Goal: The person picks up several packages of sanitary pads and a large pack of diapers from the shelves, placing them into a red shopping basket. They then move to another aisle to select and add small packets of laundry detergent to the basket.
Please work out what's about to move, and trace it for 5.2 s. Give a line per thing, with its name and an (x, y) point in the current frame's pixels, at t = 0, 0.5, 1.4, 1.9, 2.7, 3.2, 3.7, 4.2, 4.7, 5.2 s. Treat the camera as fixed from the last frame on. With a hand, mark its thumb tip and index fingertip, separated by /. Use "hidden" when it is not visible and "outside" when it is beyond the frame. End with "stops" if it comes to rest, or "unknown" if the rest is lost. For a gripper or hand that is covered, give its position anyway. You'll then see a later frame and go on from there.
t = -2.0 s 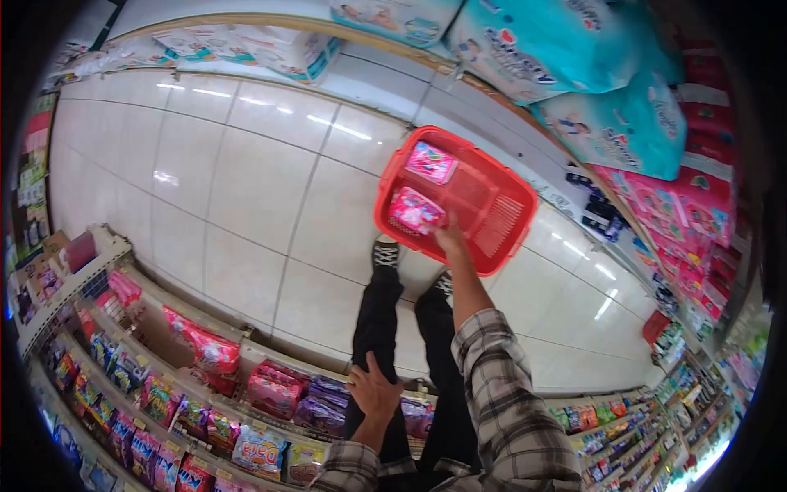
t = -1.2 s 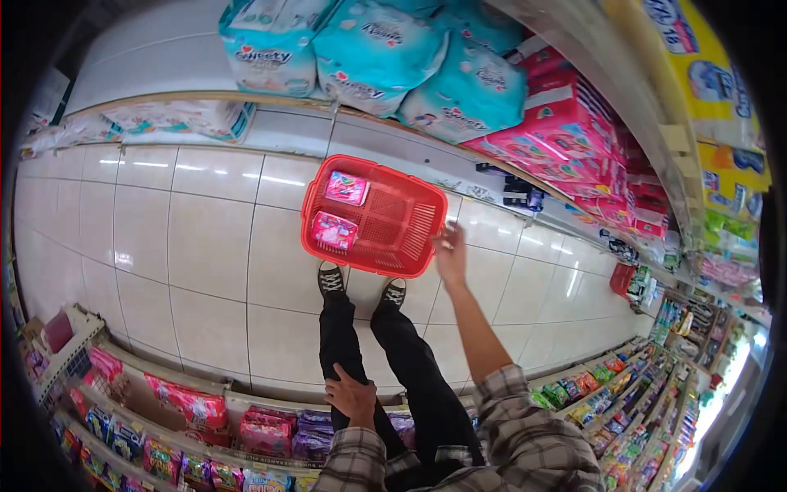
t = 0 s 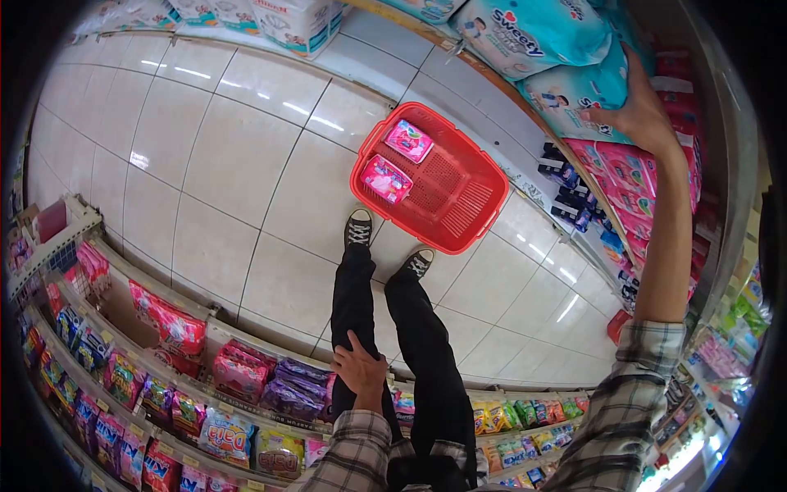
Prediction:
teal Sweety diaper pack: (575, 98) (580, 93) (466, 193) (447, 166) stops
teal Sweety diaper pack: (531, 34) (531, 34) (531, 34) (531, 34) (531, 34) (524, 21) (532, 29) (480, 194) (432, 206) (425, 198)
right hand: (590, 112)/(620, 44) (585, 108)/(633, 58) (469, 210)/(499, 171) (445, 180)/(456, 152) (459, 170)/(490, 143) (509, 22)/outside (526, 36)/outside (477, 233)/(509, 169) (423, 221)/(439, 188) (414, 211)/(434, 180)

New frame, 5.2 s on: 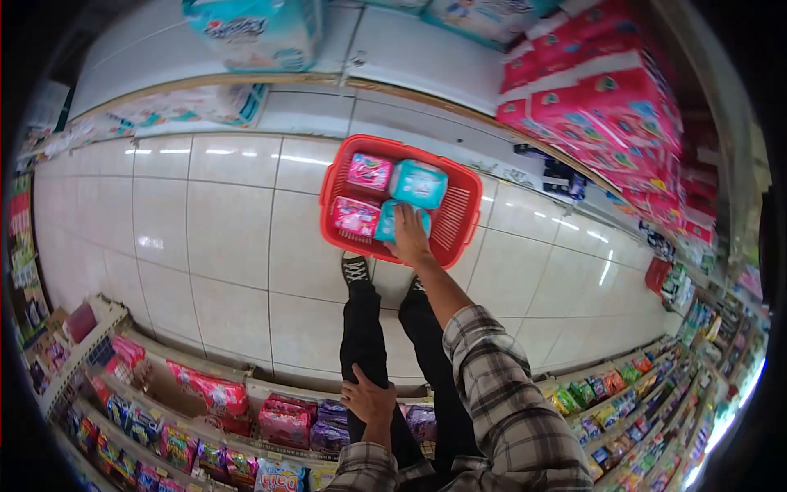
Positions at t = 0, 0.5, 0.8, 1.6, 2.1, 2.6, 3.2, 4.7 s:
pink Laurier sanitary pad pack: (615, 98) (615, 98) (615, 98) (615, 98) (615, 98) (615, 98) (634, 92) (451, 228)
left hand: (387, 386)/(352, 368) (395, 387)/(365, 364) (395, 389)/(367, 367) (405, 396)/(383, 375) (418, 409)/(389, 394) (406, 409)/(378, 395) (400, 413)/(369, 400) (400, 404)/(367, 391)
right hand: (388, 242)/(397, 206) (449, 277)/(468, 257) (448, 299)/(451, 276) (456, 288)/(459, 275) (481, 338)/(487, 332) (430, 316)/(435, 310) (640, 154)/(690, 138) (447, 232)/(478, 214)

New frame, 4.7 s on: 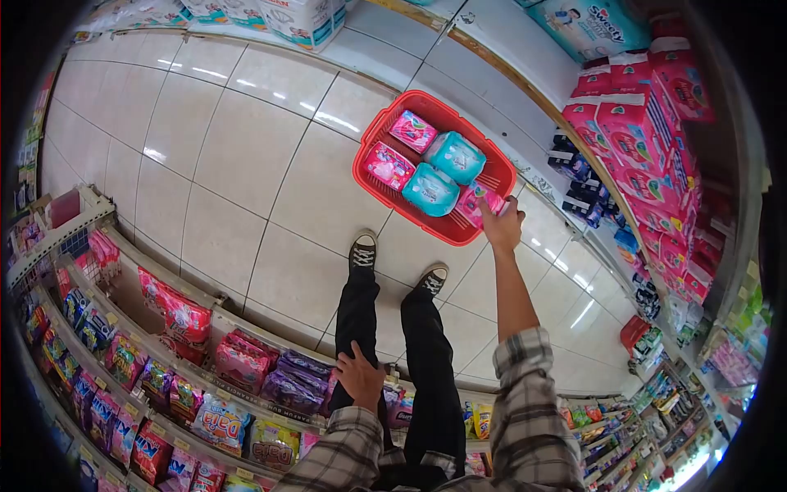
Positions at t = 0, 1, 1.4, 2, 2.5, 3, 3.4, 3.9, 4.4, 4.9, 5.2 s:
pink Laurier sanitary pad pack: (481, 204) (481, 178) stops
left hand: (381, 367)/(350, 343) (378, 349)/(351, 321) (378, 350)/(351, 324) (376, 362)/(348, 337) (374, 363)/(348, 340) (376, 366)/(348, 343) (374, 369)/(346, 347) (371, 370)/(344, 350) (370, 369)/(342, 349) (369, 362)/(340, 344) (368, 361)/(340, 341)
right hand: (481, 204)/(512, 198) (463, 186)/(478, 173) (470, 190)/(481, 177) (648, 178)/(663, 171) (680, 98)/(707, 97) (682, 109)/(706, 103) (684, 119)/(730, 110) (688, 115)/(734, 116) (685, 87)/(707, 79) outside outside

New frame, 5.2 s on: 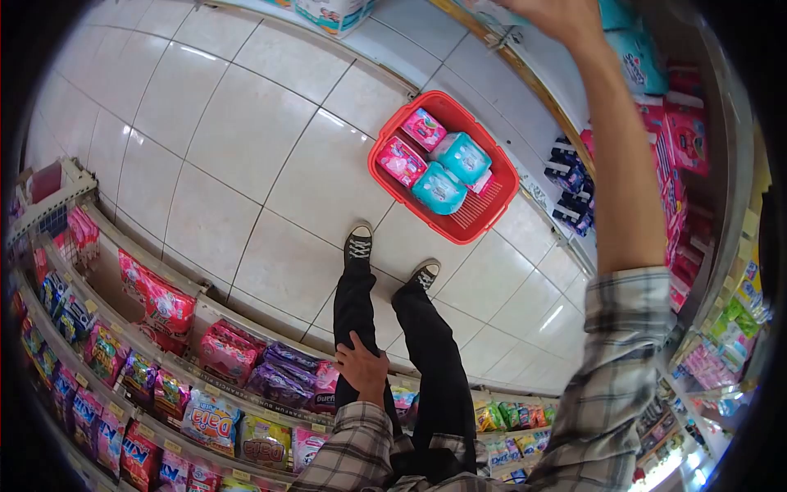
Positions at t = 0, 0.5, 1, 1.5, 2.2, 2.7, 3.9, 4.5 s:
teal Sweety diaper pack: (504, 10) (505, 232) (480, 205) (472, 211) (466, 204) (466, 202) (469, 213) (469, 213)
left hand: (378, 354)/(350, 335) (382, 352)/(356, 331) (383, 350)/(357, 329) (385, 349)/(359, 328) (385, 351)/(359, 329) (382, 356)/(357, 336) (262, 382)/(260, 382) unknown
right hand: outside (508, 228)/(551, 218) (477, 187)/(507, 173) (463, 201)/(498, 205) (454, 195)/(484, 197) (449, 207)/(475, 192) (528, 387)/(544, 376) (497, 412)/(499, 410)

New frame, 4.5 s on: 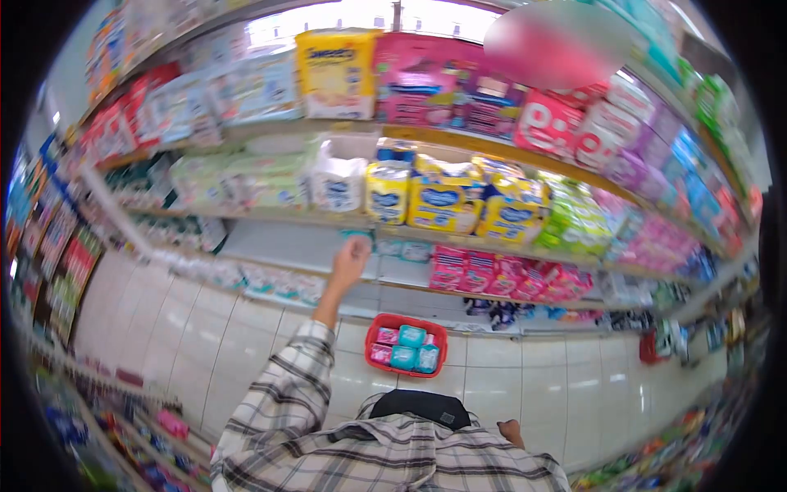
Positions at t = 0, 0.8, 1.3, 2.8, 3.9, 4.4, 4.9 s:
left hand: (368, 248)/(365, 243) (580, 89)/(575, 55) (583, 98)/(587, 63) (587, 25)/(578, 7) outside outside outside
right hand: (495, 424)/(503, 427) (490, 447)/(487, 452) (540, 418)/(540, 420) (565, 354)/(559, 355) outside outside outside

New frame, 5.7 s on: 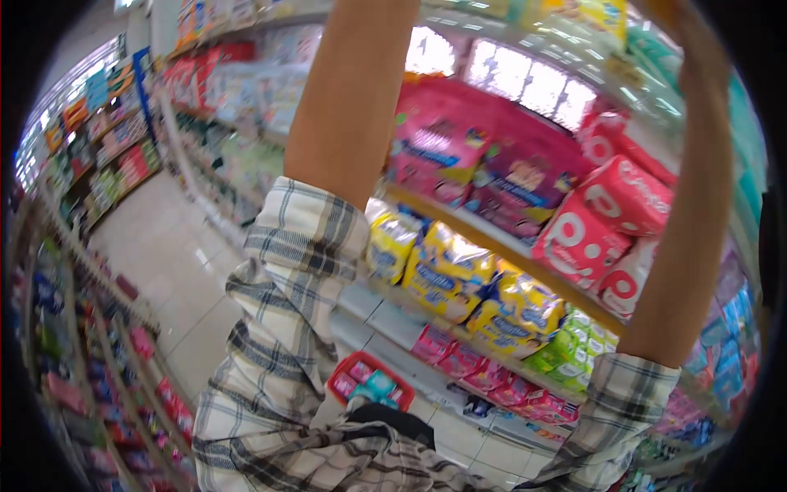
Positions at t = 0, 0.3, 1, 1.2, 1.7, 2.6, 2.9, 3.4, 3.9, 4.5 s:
pink Laurier sanitary pad pack: hidden hidden hidden hidden (476, 316) (474, 314) (474, 312) (413, 347) (370, 365) (362, 374)
large yellow Sweety diaper pack: hidden hidden (352, 387) (360, 393) (364, 386) (368, 385) (367, 387) (362, 383) (359, 387) (353, 385)

